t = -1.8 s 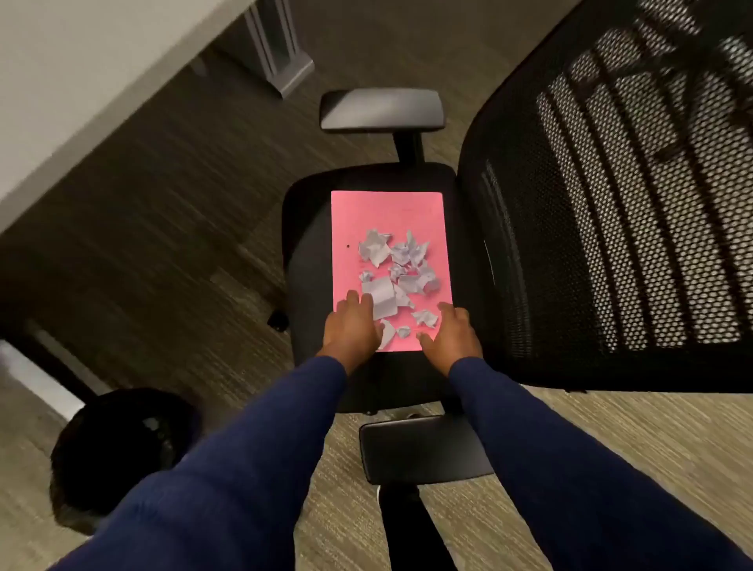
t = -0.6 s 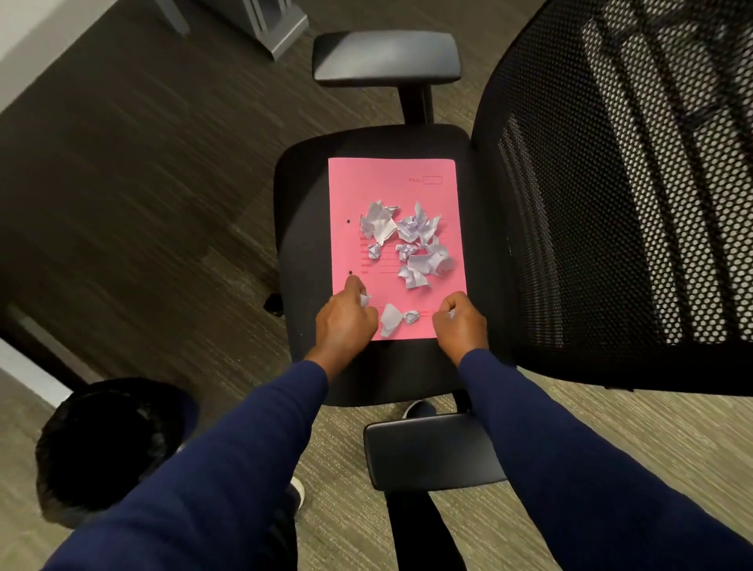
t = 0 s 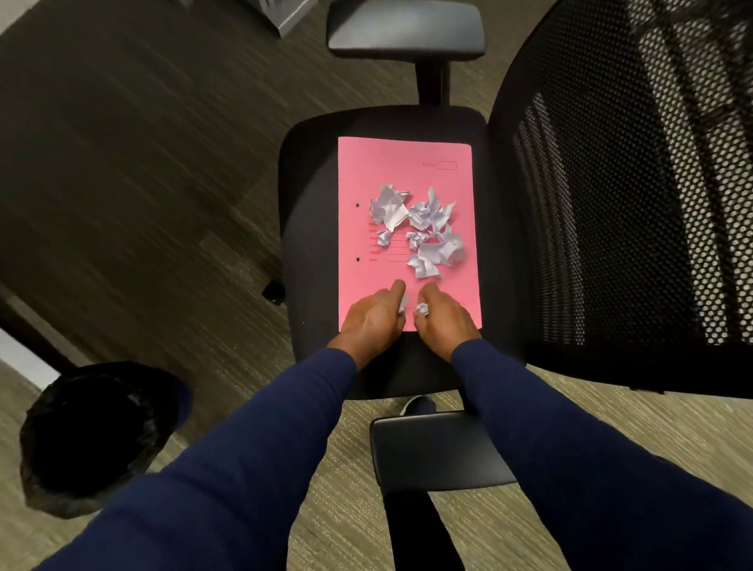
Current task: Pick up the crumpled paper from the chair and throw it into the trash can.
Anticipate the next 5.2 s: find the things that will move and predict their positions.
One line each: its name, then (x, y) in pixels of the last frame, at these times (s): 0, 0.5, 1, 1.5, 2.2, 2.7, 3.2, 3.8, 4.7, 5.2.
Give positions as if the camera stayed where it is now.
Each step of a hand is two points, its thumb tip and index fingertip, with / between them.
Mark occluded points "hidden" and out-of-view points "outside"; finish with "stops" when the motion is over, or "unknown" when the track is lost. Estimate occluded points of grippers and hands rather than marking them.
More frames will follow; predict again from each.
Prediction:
crumpled white paper: (401, 305) (262, 324) (67, 413) (23, 484) hidden hidden hidden hidden hidden hidden
crumpled white paper: (422, 310) (325, 319) (132, 369) (52, 444) hidden hidden hidden hidden hidden hidden
crumpled white paper: (422, 266) (422, 266) (422, 266) (422, 266) (422, 266) (422, 266) (422, 266) (422, 264) (430, 286) (405, 258)
crumpled white paper: (446, 248) (446, 248) (446, 248) (446, 248) (446, 248) (446, 248) (446, 248) (446, 243) (456, 281) (454, 286)
left hand: (401, 309)/(399, 294) (269, 295)/(273, 309) (62, 376)/(73, 397) (0, 461)/(26, 461) (21, 463)/(33, 457) (174, 332)/(185, 337) (383, 261)/(379, 260) (432, 263)/(416, 256) (432, 292)/(426, 269) (393, 261)/(398, 259)
right hand: (418, 313)/(424, 305) (324, 300)/(317, 309) (123, 341)/(116, 363) (40, 417)/(34, 438) (41, 403)/(33, 428) (177, 326)/(190, 336) (415, 269)/(426, 260) (427, 248)/(448, 227) (450, 282)/(456, 270) (448, 281)/(457, 272)

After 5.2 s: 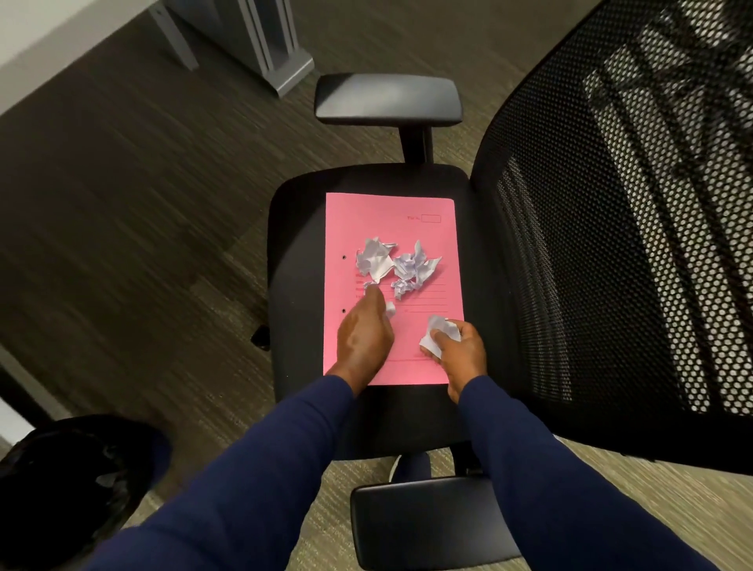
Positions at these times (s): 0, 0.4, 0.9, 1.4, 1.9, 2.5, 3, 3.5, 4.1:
crumpled white paper: (389, 310) (369, 288) (329, 306) (147, 404) (14, 524) hidden hidden hidden hidden
crumpled white paper: (440, 336) (430, 329) (395, 333) (217, 368) (55, 471) (23, 489) hidden hidden hidden
left hand: (377, 313)/(382, 311) (381, 288)/(358, 278) (343, 305)/(343, 305) (133, 365)/(146, 396) (7, 511)/(6, 509) outside (60, 455)/(70, 452) (311, 295)/(305, 288) (384, 283)/(380, 249)
right hand: (434, 332)/(443, 322) (423, 327)/(428, 318) (388, 328)/(393, 320) (209, 369)/(207, 362) (36, 479)/(53, 463) (13, 518)/(30, 489) (78, 437)/(80, 430) (350, 287)/(353, 280) (400, 294)/(416, 257)

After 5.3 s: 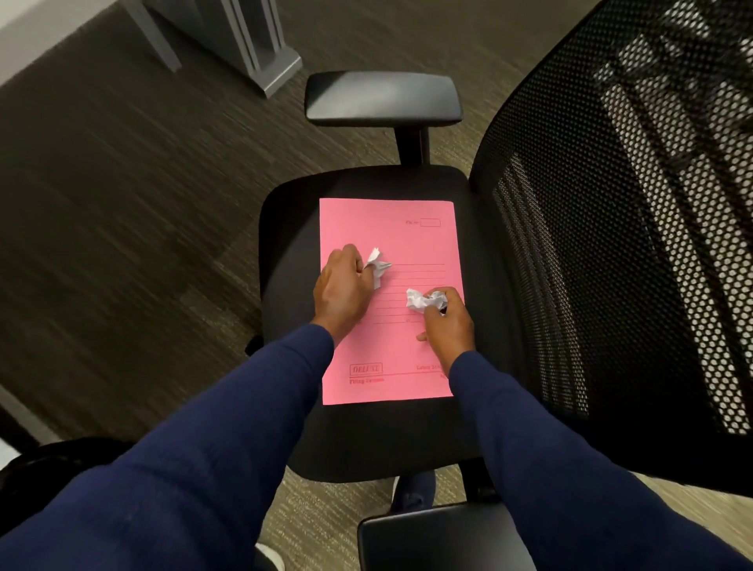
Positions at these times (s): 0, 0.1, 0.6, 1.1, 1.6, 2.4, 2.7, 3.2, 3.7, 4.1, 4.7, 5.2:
crumpled white paper: (375, 268) (380, 272) (363, 274) (302, 284) (126, 370) outside hidden hidden hidden hidden hidden hidden
crumpled white paper: (426, 301) (426, 301) (426, 304) (383, 306) (174, 382) outside outside hidden hidden hidden hidden hidden
small white paper scrap: hidden hidden (380, 284) (380, 284) (380, 284) (380, 284) (380, 284) (380, 284) (380, 284) (380, 284) (373, 292) (341, 319)
left hand: (368, 262)/(360, 273) (371, 264)/(361, 276) (349, 282)/(355, 281) (315, 265)/(311, 291) (152, 341)/(150, 366) outside outside outside (219, 359)/(222, 350) (340, 338)/(314, 294) (340, 338)/(311, 297) (309, 350)/(297, 323)
right hand: (434, 312)/(424, 298) (436, 312)/(425, 299) (438, 309)/(426, 302) (395, 305)/(380, 296) (176, 355)/(153, 371) outside outside/(2, 501) outside/(3, 502) (202, 351)/(212, 351) (369, 302)/(374, 299) (377, 310)/(373, 287) (333, 321)/(331, 315)

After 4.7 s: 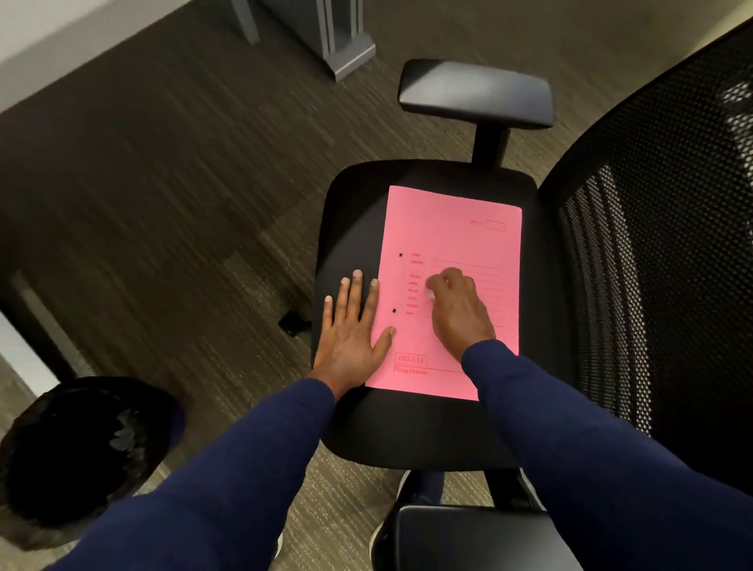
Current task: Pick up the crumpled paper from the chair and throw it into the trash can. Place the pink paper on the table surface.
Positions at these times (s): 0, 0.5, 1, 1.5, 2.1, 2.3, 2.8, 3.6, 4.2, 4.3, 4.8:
small white paper scrap: (429, 286) (398, 306) (243, 340) (39, 438) hidden hidden hidden hidden hidden hidden hidden
pink paper folder: (448, 291) (448, 291) (448, 291) (448, 291) (448, 291) (448, 291) (448, 291) (452, 293) (486, 241) (487, 221) outside
left hand: (391, 325)/(369, 280) (360, 331)/(350, 303) (160, 408)/(138, 431) (2, 480)/(20, 471) outside/(3, 489) (0, 477)/(18, 470) (155, 392)/(136, 415) (393, 334)/(378, 327) (447, 300)/(443, 292) (438, 293)/(436, 282) outside
right hand: (431, 304)/(430, 280) (390, 306)/(389, 301) (235, 346)/(235, 342) (18, 450)/(33, 436) (7, 484)/(24, 435) (16, 459)/(35, 447) (171, 373)/(181, 370) (472, 351)/(515, 325) (482, 297)/(492, 312) (484, 277)/(456, 292) (322, 213)/(325, 202)

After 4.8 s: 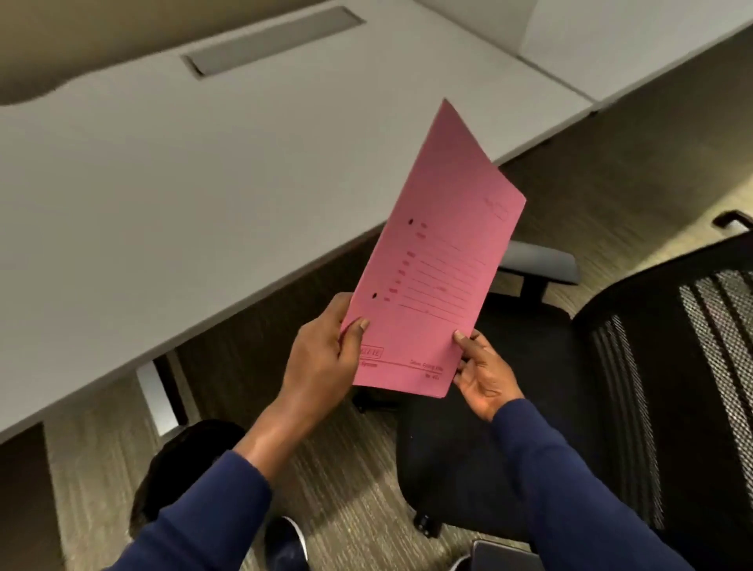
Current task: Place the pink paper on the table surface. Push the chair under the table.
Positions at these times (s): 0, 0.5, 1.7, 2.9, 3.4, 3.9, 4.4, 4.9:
pink paper folder: (431, 259) (221, 200) (97, 190) (108, 140) stops
left hand: (366, 320)/(375, 303) (125, 260)/(118, 235) (77, 234)/(41, 219) (89, 188)/(43, 169) (125, 294)/(89, 278) (234, 397)/(195, 370) (441, 449)/(386, 429) outside/(717, 519)
right hand: (452, 335)/(450, 329) (297, 259)/(303, 251) (126, 195)/(149, 172) (151, 170)/(174, 136) (189, 260)/(212, 217) (263, 358)/(282, 288) (485, 421)/(462, 341) outside

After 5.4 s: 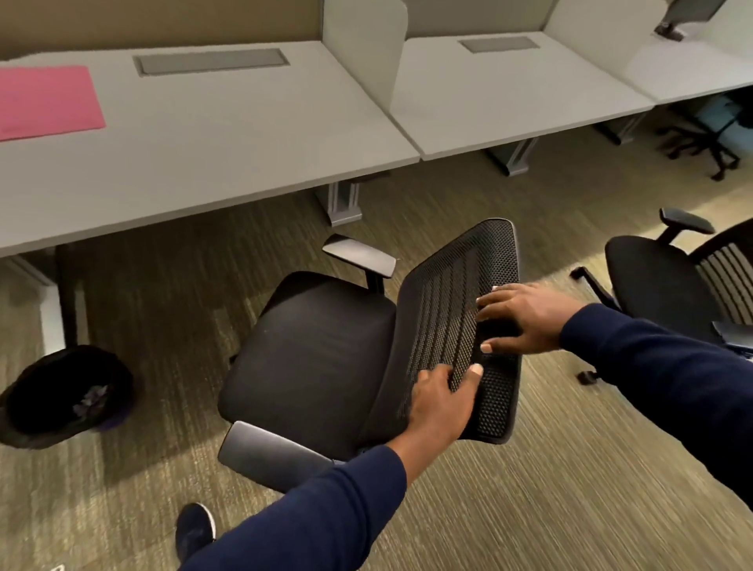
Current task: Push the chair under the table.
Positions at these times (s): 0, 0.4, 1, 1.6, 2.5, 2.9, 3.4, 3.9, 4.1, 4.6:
black mesh office chair: (394, 359) (400, 353) (374, 334) (300, 294) (145, 270) (126, 266) (135, 244) (195, 215) (205, 209) (201, 204)
left hand: (475, 364)/(453, 368) (528, 420)/(475, 345) (474, 396)/(440, 324) (351, 348)/(339, 288) (153, 296)/(144, 276) (113, 272)/(102, 257) (130, 242)/(121, 230) (166, 216)/(163, 194) (165, 209)/(162, 191) (172, 203)/(162, 191)
right hand: (482, 348)/(475, 317) (493, 358)/(475, 314) (446, 338)/(437, 308) (347, 299)/(355, 278) (155, 255)/(188, 250) (212, 216)/(247, 219) (220, 190)/(254, 196) (241, 164)/(274, 173) (242, 159)/(277, 170) (243, 153)/(277, 165)

